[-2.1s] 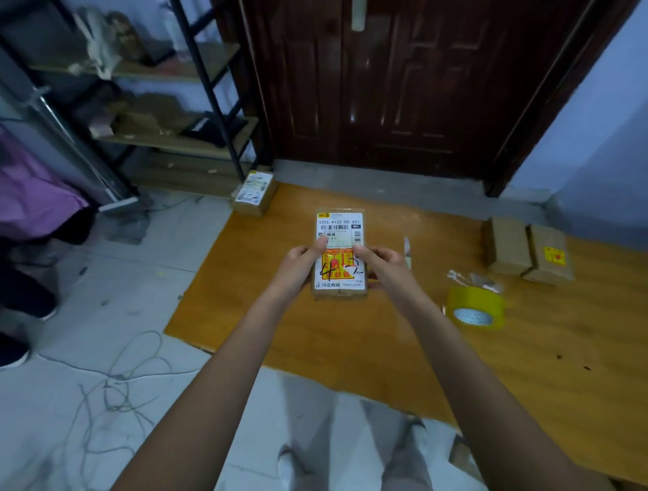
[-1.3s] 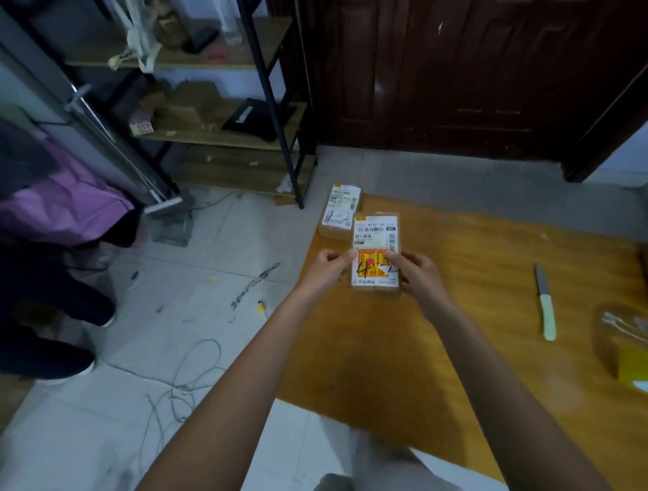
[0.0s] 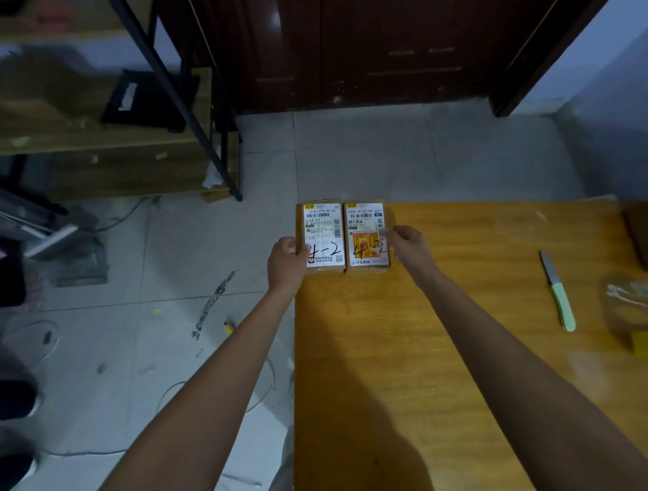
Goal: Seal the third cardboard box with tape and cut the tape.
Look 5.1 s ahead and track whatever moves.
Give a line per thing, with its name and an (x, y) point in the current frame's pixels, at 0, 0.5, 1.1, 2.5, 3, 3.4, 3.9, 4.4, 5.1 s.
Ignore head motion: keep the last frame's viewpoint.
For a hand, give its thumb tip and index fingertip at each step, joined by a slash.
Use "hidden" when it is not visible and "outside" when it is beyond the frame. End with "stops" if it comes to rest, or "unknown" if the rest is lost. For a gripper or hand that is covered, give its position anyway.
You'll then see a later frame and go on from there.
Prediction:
plain brown cardboard box: outside outside outside outside outside outside (629, 271) (615, 288) (633, 289)
left hand: (305, 243)/(297, 240) (395, 255)/(388, 247) (635, 414)/(622, 407) outside outside/(631, 253) outside/(645, 252) (628, 295)/(613, 292) (610, 305)/(596, 304) (642, 306)/(613, 289)
right hand: (385, 227)/(386, 230) (459, 276)/(466, 267) outside outside outside outside outside outside outside

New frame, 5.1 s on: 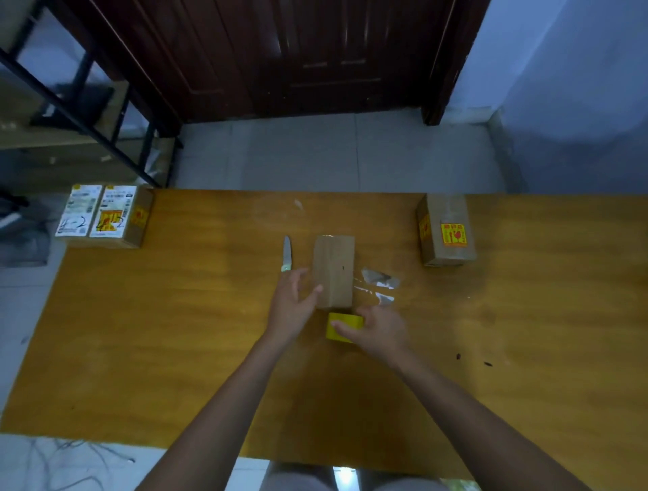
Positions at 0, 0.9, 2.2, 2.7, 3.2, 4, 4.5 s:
plain brown cardboard box: (334, 271) (336, 271) (336, 271) (336, 271) (336, 271) (337, 269) (305, 327)
yellow roll of packing tape: (350, 328) (288, 381) (404, 304) (409, 266) (396, 264) (389, 279) (376, 340)
left hand: (319, 284)/(307, 268) (270, 345)/(281, 314) (296, 296)/(294, 295) (307, 267)/(305, 269) (310, 272)/(309, 272) (360, 297)/(323, 262) (329, 361)/(286, 329)
right hand: (333, 319)/(354, 317) (283, 392)/(312, 388) (429, 281)/(425, 285) (414, 253)/(421, 256) (397, 253)/(407, 259) (399, 269)/(406, 275) (381, 353)/(385, 323)

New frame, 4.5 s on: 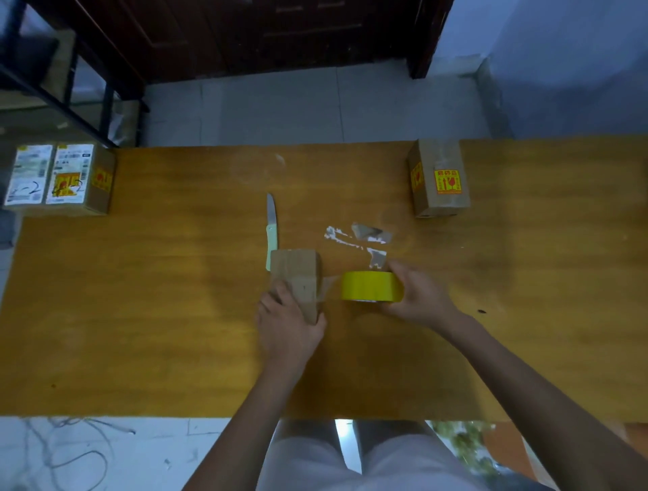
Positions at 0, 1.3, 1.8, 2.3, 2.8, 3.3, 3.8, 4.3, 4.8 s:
yellow roll of packing tape: (373, 286) (408, 301) (414, 299) (424, 299) (362, 311) stops
knife with pale green handle: (271, 232) (271, 232) (271, 232) (271, 232) (271, 232) (260, 227) (287, 222) (334, 274) (346, 306)
left hand: (323, 319)/(276, 290) (308, 251)/(302, 258) (307, 251)/(303, 258) (296, 251)/(291, 257) (263, 226)/(252, 233) (263, 228)/(255, 242) (300, 238)/(292, 244) (339, 304)/(336, 305) (303, 259)/(294, 248)
right hand: (376, 307)/(378, 276) (451, 307)/(448, 279) (444, 300)/(467, 273) (464, 309)/(464, 275) (457, 334)/(490, 277) (391, 325)/(404, 285) (325, 289)/(329, 284) (339, 289)/(327, 296) (348, 317)/(341, 332)

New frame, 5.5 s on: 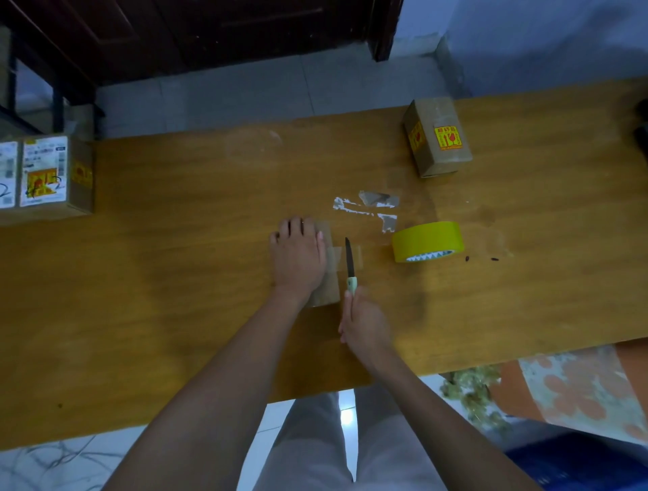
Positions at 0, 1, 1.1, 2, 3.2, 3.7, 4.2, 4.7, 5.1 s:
knife with pale green handle: (351, 274) (355, 286) (353, 269) (353, 280) (356, 291) (336, 202) stops
left hand: (316, 235)/(305, 230) (315, 234)/(306, 227) (315, 235)/(306, 228) (315, 234)/(306, 228) (312, 234)/(304, 228) (293, 230)/(292, 222) stops
right hand: (346, 290)/(346, 302) (355, 304)/(357, 310) (353, 289)/(355, 293) (351, 297)/(354, 305) (352, 308)/(350, 321) (344, 213)/(342, 215) (314, 243)/(305, 258) (327, 249)/(313, 259) (329, 255)/(314, 269)

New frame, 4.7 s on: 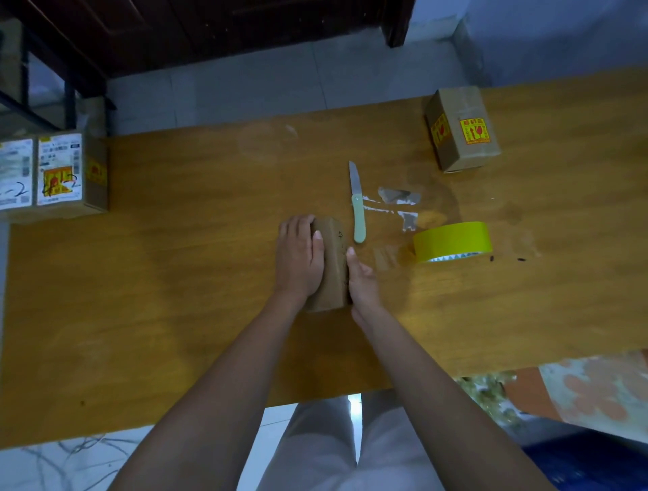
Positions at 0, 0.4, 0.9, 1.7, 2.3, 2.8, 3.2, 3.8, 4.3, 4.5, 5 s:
plain brown cardboard box: (323, 264) (325, 264) (328, 250) (319, 250) (320, 245) (325, 242) (326, 253) (316, 271) (314, 265) stops
yellow roll of packing tape: (452, 242) (452, 242) (452, 242) (452, 242) (452, 242) (452, 242) (452, 242) (452, 242) (444, 244) (449, 255) (460, 266)
left hand: (314, 229)/(312, 222) (317, 229)/(313, 221) (319, 239)/(315, 241) (314, 241)/(303, 243) (293, 235)/(296, 237) (282, 237)/(313, 236) (291, 255)/(312, 255) (310, 265)/(305, 271) (312, 254)/(299, 254) (373, 257)/(377, 251) (366, 263)/(369, 243)
right hand: (346, 249)/(331, 259) (348, 255)/(331, 269) (344, 235)/(333, 242) (322, 236)/(327, 247) (321, 235)/(320, 237) (352, 229)/(331, 234) (357, 245)/(344, 245) (357, 249)/(353, 261) (425, 231)/(449, 235) (433, 245)/(470, 253) (449, 261)/(483, 262)

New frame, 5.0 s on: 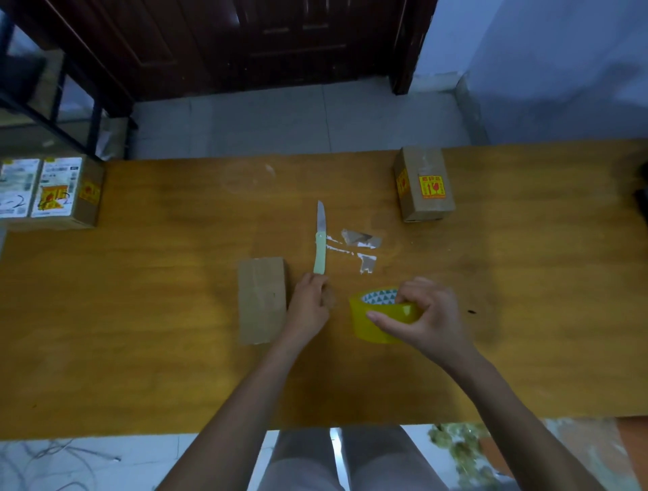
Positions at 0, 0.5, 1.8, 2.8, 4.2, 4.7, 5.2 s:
plain brown cardboard box: (262, 300) (262, 300) (262, 300) (262, 300) (266, 317) (270, 313) (273, 309)
yellow roll of packing tape: (385, 315) (393, 312) (324, 298) (322, 301) (279, 333) (247, 376) (241, 352)
left hand: (320, 300)/(327, 280) (317, 289)/(319, 292) (226, 293)/(225, 297) (229, 299)/(229, 303) (280, 347)/(246, 358) unknown
right hand: (368, 310)/(402, 314) (380, 304)/(410, 313) (317, 284)/(341, 304) (311, 287)/(336, 303) (252, 357)/(296, 332) (214, 429)/(248, 383) (209, 399)/(254, 358)

